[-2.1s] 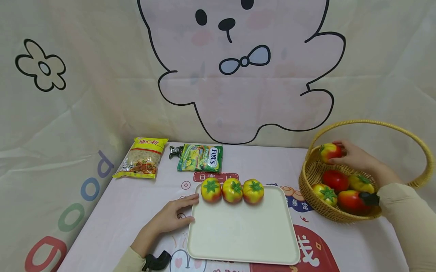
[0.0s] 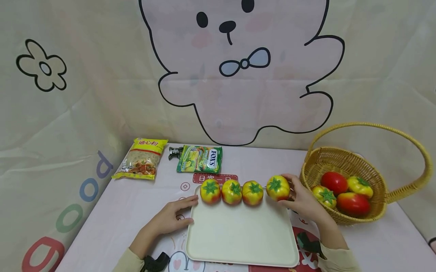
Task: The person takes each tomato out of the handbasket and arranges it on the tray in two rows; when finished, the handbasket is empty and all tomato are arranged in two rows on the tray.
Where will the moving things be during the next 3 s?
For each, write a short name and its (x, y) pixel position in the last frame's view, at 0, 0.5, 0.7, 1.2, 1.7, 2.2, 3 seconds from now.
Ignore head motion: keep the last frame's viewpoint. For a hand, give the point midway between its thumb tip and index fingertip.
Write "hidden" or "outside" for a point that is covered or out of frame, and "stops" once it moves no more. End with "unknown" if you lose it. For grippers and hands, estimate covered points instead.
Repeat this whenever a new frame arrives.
right hand: (283, 189) (280, 195) (279, 195) (279, 195) (281, 194) (290, 189) (345, 170)

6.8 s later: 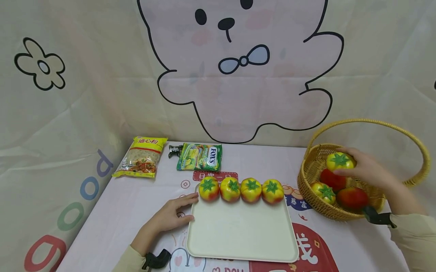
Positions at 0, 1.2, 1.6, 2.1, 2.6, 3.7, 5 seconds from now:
yellow-red tomato: (340, 163) (257, 191) (231, 204) (212, 219) (207, 224) stops
right hand: (338, 161) (253, 189) (228, 203) (210, 218) (205, 224) (208, 224) (302, 179)

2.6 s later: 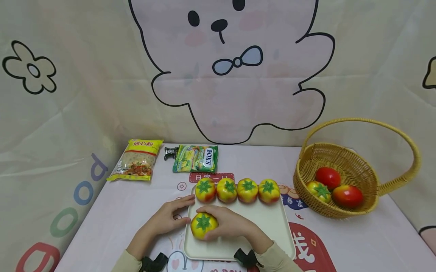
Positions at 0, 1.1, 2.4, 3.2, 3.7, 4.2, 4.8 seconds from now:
right hand: (202, 226) (205, 225) (297, 178) (328, 173) stops

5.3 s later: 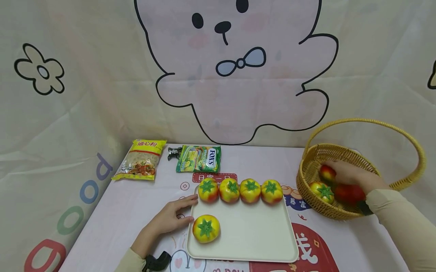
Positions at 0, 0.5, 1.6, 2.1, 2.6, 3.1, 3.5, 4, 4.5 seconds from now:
yellow-red tomato: (328, 174) (327, 169) (320, 163) (316, 166) (312, 168) (297, 171) (276, 183) (250, 201) (239, 216)
right hand: (330, 173) (328, 168) (327, 160) (323, 161) (319, 164) (302, 171) (281, 183) (254, 200) (242, 214)

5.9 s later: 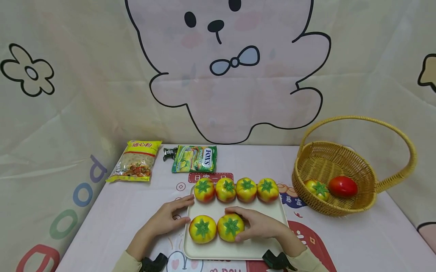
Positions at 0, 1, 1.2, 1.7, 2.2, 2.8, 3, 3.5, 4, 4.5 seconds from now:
yellow-red tomato: (343, 187) (343, 187) (343, 187) (343, 187) (343, 187) (343, 187) (338, 185) (339, 183) (340, 179) (342, 178)
right hand: (232, 225) (234, 219) (236, 219) (265, 199) (311, 184) (331, 185) (332, 186) (338, 187) (342, 183) (342, 179)

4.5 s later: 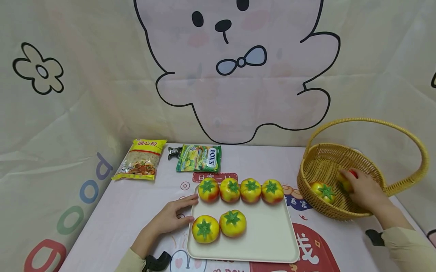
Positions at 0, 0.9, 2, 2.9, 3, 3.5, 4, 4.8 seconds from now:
yellow-red tomato: (349, 181) (337, 175) (294, 188) (272, 203) (269, 205) (260, 219) (257, 223) (257, 223)
right hand: (349, 182) (343, 174) (301, 188) (278, 203) (275, 205) (265, 217) stops

